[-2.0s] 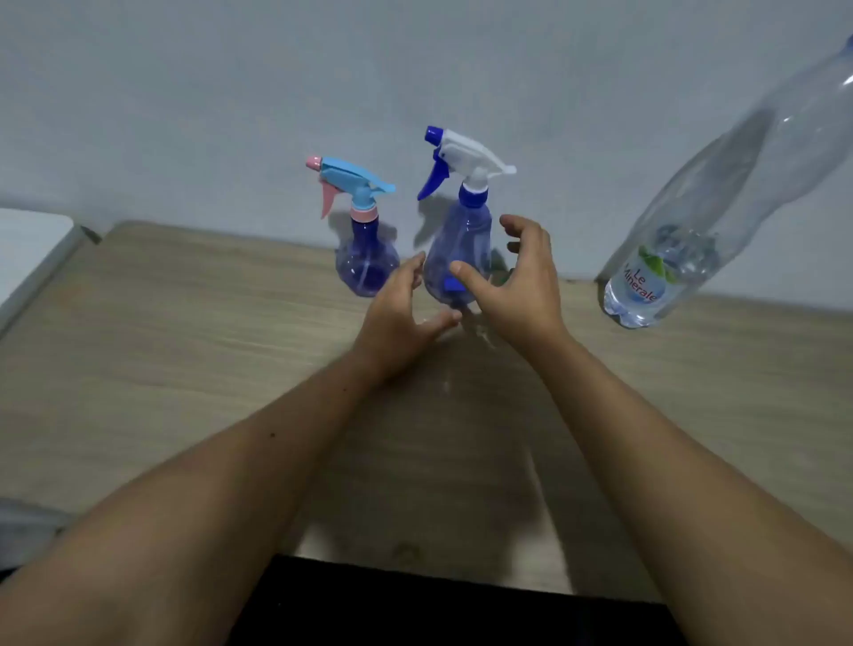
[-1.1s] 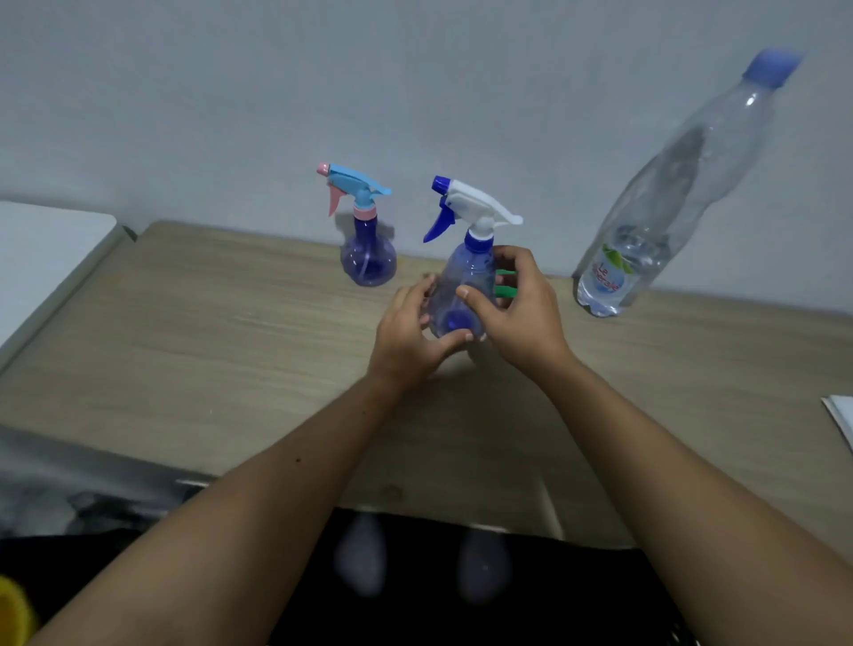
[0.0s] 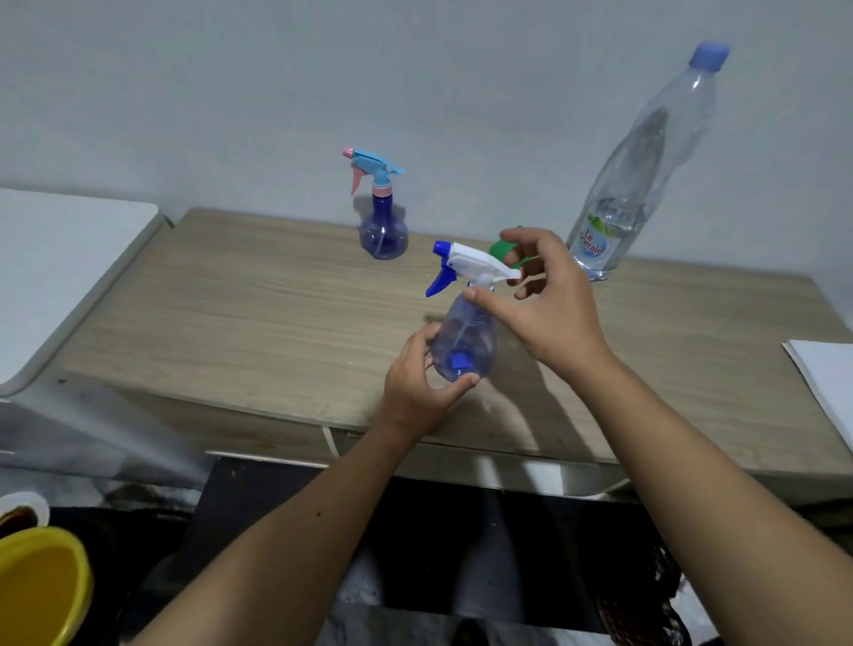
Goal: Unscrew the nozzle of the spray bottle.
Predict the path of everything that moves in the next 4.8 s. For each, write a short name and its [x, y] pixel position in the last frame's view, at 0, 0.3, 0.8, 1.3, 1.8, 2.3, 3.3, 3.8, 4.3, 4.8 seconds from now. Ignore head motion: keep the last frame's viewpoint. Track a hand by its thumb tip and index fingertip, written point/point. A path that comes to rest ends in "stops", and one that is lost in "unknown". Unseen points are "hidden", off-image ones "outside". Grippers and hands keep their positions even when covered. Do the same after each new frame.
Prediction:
white and blue spray nozzle: [475, 265] [475, 265] [479, 279] [484, 276] [478, 273] [472, 269] [480, 281] [481, 287] [502, 287] [528, 213]
right hand: [469, 294]/[501, 243] [465, 303]/[486, 273] [471, 317]/[478, 282] [475, 314]/[482, 277] [474, 315]/[504, 284] [477, 313]/[502, 280] [469, 318]/[496, 278] [481, 317]/[490, 280] [481, 318]/[489, 286] [500, 253]/[530, 206]

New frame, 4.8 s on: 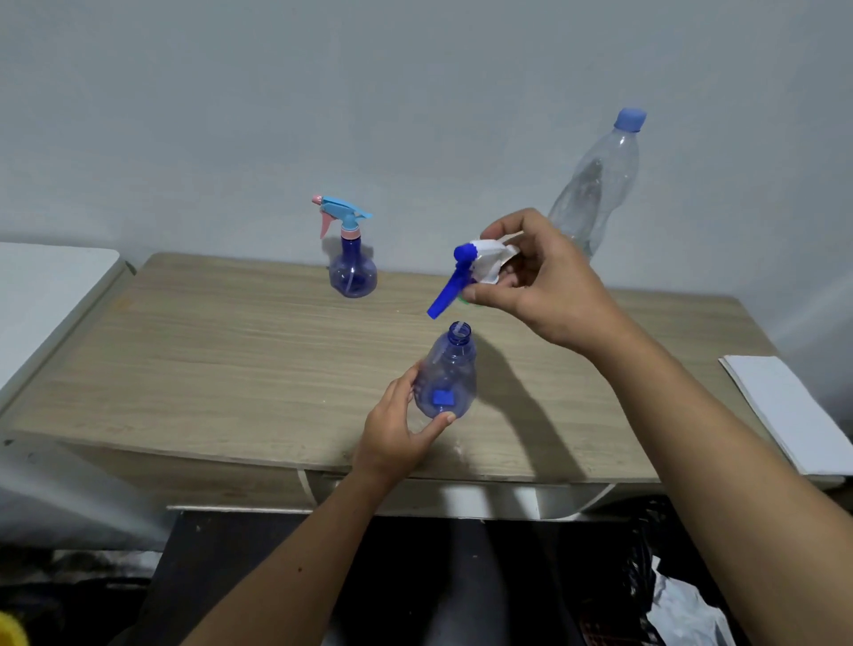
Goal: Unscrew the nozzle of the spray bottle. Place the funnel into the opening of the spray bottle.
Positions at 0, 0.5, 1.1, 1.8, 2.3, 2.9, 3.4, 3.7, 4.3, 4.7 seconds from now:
white and blue spray nozzle: [488, 258] [579, 171] [519, 333] [496, 366] stops
green funnel: [476, 282] [476, 282] [476, 282] [476, 282] [476, 282] [476, 282] [476, 283] [469, 281] [473, 281] [502, 291]
right hand: [465, 294]/[489, 251] [559, 217]/[590, 186] [513, 356]/[529, 334] [491, 378]/[506, 359] [488, 376]/[507, 360] [495, 343]/[510, 334] [479, 283]/[490, 278] [467, 276]/[478, 269] [478, 277]/[486, 269] [487, 296]/[494, 274]

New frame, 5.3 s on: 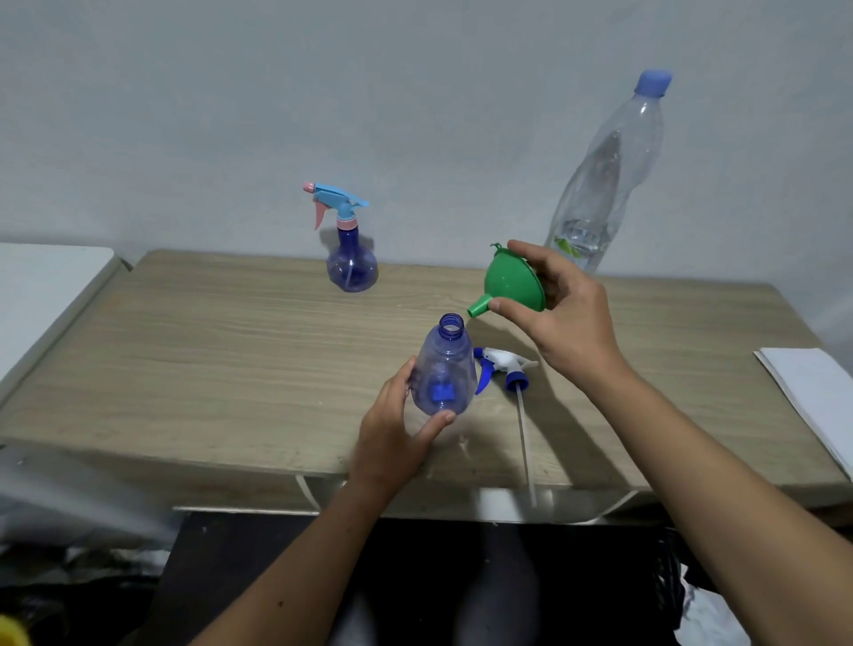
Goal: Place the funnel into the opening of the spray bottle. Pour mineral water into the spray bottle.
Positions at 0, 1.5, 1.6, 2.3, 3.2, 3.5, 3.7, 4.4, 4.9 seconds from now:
green funnel: [512, 282] [454, 296] stops
large clear mineral water bottle: [604, 189] [604, 189] [604, 189] [604, 189] [604, 189] [604, 189] [602, 190] [691, 268] [739, 365]
light blue bottle cap: [653, 84] [653, 84] [653, 84] [653, 84] [653, 84] [653, 84] [647, 83] [796, 127] outside
left hand: [452, 417]/[412, 363] [452, 411]/[414, 363] [452, 410]/[415, 361] [454, 411]/[412, 361] [605, 312]/[562, 275] [604, 274]/[537, 237] [598, 269]/[564, 234] [670, 365]/[623, 314] [708, 464]/[645, 386]
right hand: [490, 304]/[510, 247] [461, 340]/[458, 321] [461, 341]/[459, 319] [464, 343]/[468, 304] [632, 219]/[658, 191] [615, 171]/[663, 123] [600, 166]/[644, 116] [707, 233]/[772, 170] [761, 361]/outside

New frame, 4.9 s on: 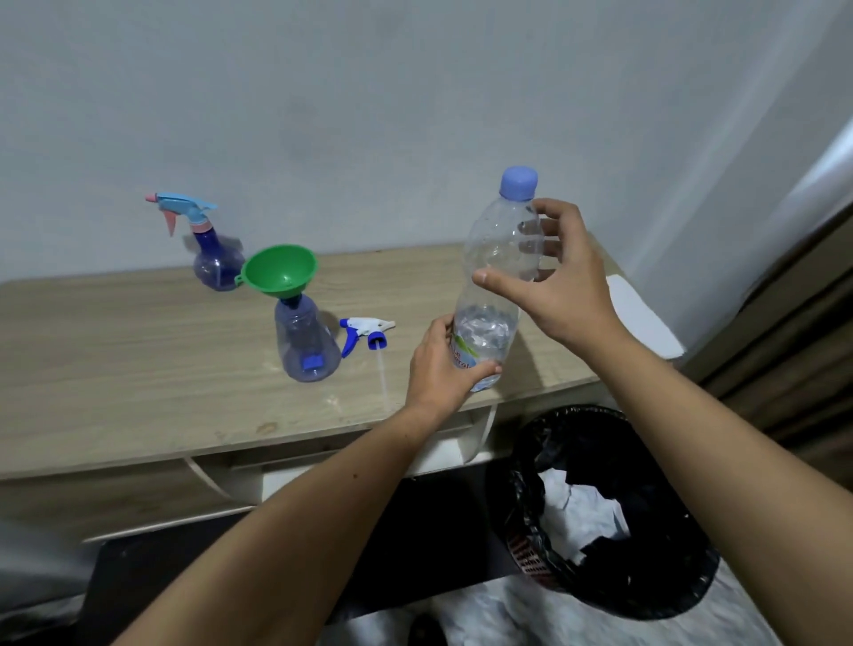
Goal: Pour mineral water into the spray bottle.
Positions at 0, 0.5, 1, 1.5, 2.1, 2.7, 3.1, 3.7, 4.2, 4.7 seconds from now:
large clear mineral water bottle: [497, 286] [492, 283] [490, 283] [489, 283] [487, 286] [489, 285] [486, 280] [485, 272] [488, 278] [493, 276]
light blue bottle cap: [518, 182] [513, 181] [510, 170] [508, 170] [506, 172] [539, 131] [551, 276] [528, 361] stops
left hand: [504, 367]/[462, 321] [503, 363]/[459, 316] [495, 358]/[458, 313] [493, 360]/[456, 314] [491, 360]/[458, 314] [491, 361]/[458, 315] [487, 363]/[457, 321] [485, 366]/[457, 322] [488, 365]/[458, 320] [455, 369]/[413, 324]
right hand: [477, 275]/[529, 208] [499, 193]/[535, 165] [507, 177]/[504, 161] [496, 175]/[496, 158] [502, 178]/[492, 159] [535, 153]/[530, 118] [543, 291]/[545, 265] [519, 376]/[526, 351] [525, 333]/[535, 306] [451, 304]/[494, 270]

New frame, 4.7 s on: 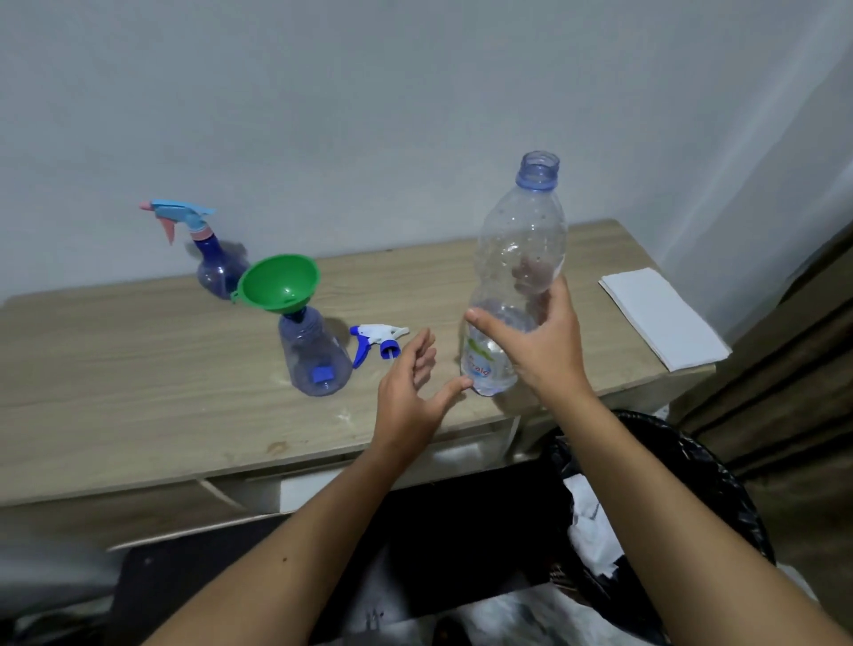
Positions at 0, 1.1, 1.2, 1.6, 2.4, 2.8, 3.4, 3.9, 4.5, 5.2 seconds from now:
large clear mineral water bottle: [514, 282] [491, 283] [488, 277] [416, 230] [455, 246] [461, 248] [463, 247] [465, 248] [459, 257] [454, 237]
left hand: [474, 384]/[426, 333] [330, 352]/[295, 321] [332, 352]/[296, 321] [331, 355]/[294, 323] [330, 358]/[292, 322] stops
right hand: [468, 316]/[516, 274] [444, 291]/[499, 262] [445, 287]/[495, 257] [413, 281]/[430, 223] [446, 271]/[420, 218] [451, 275]/[424, 225] [447, 275]/[426, 221] [457, 272]/[430, 224] [452, 278]/[432, 227] [426, 257]/[456, 213]

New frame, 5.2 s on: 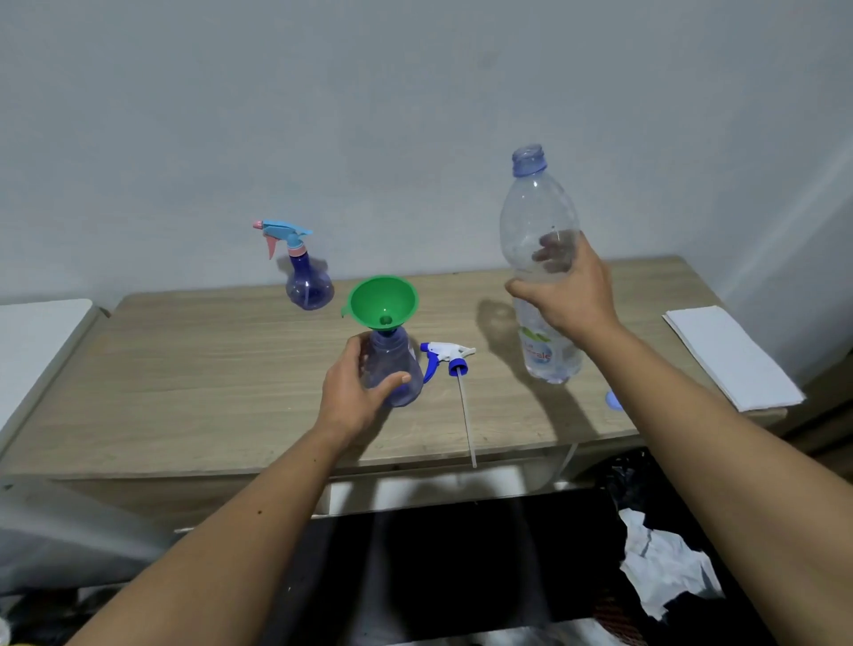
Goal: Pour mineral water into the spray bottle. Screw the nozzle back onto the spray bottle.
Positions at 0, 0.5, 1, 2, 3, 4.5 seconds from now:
green funnel: [382, 304] [382, 304] [382, 304] [383, 302] [428, 271] [434, 327]
large clear mineral water bottle: [544, 270] [561, 275] [564, 272] stops
right hand: [512, 286]/[542, 247] [521, 283]/[564, 253] [516, 287]/[561, 251] [414, 326]/[411, 303] [453, 279]/[451, 274] [455, 344]/[464, 336]

